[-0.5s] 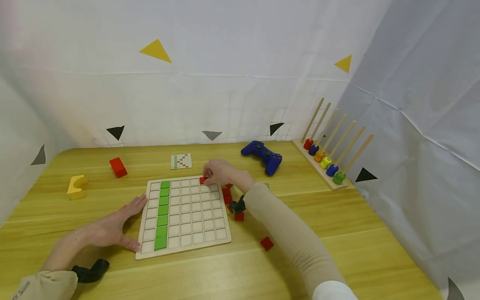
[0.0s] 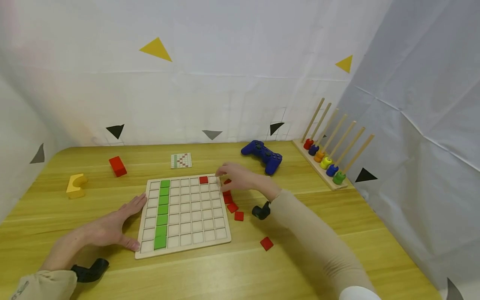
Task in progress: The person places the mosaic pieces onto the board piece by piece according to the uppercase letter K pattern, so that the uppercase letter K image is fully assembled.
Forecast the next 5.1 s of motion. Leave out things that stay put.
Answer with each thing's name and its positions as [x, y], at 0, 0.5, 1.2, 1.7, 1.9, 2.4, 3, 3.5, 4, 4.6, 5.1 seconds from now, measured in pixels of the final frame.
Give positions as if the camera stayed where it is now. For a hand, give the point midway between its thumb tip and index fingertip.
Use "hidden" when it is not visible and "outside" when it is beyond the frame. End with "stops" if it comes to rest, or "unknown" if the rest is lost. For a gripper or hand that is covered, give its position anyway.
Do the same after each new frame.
red square mosaic tile: [267, 243] [267, 243] [264, 241] [256, 224] [255, 223] [247, 214] [210, 188] [193, 181] [194, 187] stops
right hand: [222, 185] [255, 219] [267, 240] [263, 226] [262, 224] [254, 215] [218, 191] [200, 184] [200, 188] stops

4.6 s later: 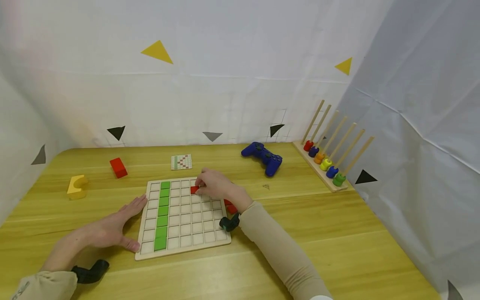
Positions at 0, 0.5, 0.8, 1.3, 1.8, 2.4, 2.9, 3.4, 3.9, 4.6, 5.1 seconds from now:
red square mosaic tile: [229, 184] [229, 184] [229, 184] [229, 184] [228, 184] [231, 185] [232, 185] [227, 179] [206, 184] [185, 195] [185, 199]
right hand: [201, 190] [201, 190] [201, 190] [221, 179] [234, 183] [238, 186] [238, 186] [233, 181] [212, 186] [192, 197] [192, 200]

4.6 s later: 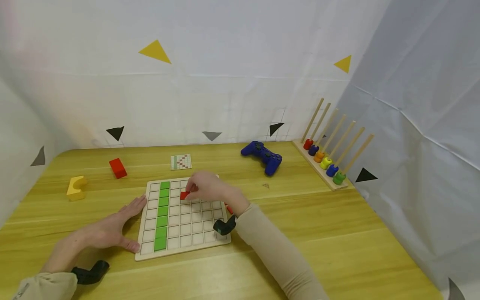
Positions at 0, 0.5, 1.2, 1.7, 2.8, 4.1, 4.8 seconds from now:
red square mosaic tile: hidden hidden hidden hidden [226, 192] [226, 189] [198, 190]
right hand: [191, 197] [191, 200] [190, 201] [194, 193] [232, 192] [233, 190] [203, 192]

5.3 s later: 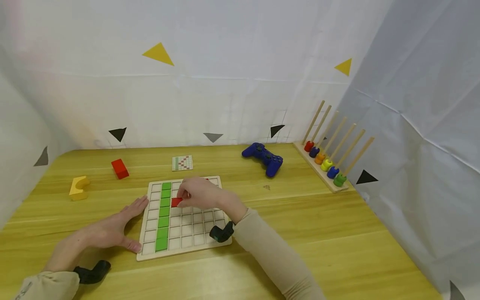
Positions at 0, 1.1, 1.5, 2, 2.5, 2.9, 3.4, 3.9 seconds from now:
right hand: [184, 203] [183, 212] [182, 211] [182, 209] [218, 193] [233, 200] stops

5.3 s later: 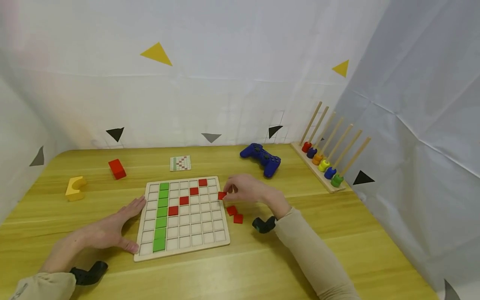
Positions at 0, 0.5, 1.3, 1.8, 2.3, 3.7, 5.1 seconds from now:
red square mosaic tile: [222, 196] [191, 203] [185, 219] stops
right hand: [229, 198] [200, 205] [192, 220] [192, 220] [192, 220] [228, 195] [239, 209]

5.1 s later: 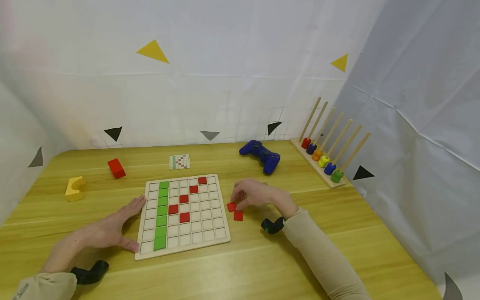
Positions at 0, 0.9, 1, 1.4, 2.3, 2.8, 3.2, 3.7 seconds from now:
red square mosaic tile: [232, 207] [231, 205] [231, 205] [225, 204] [200, 224] [196, 227] stops
right hand: [239, 207] [238, 206] [238, 206] [233, 205] [207, 223] [204, 227] stops

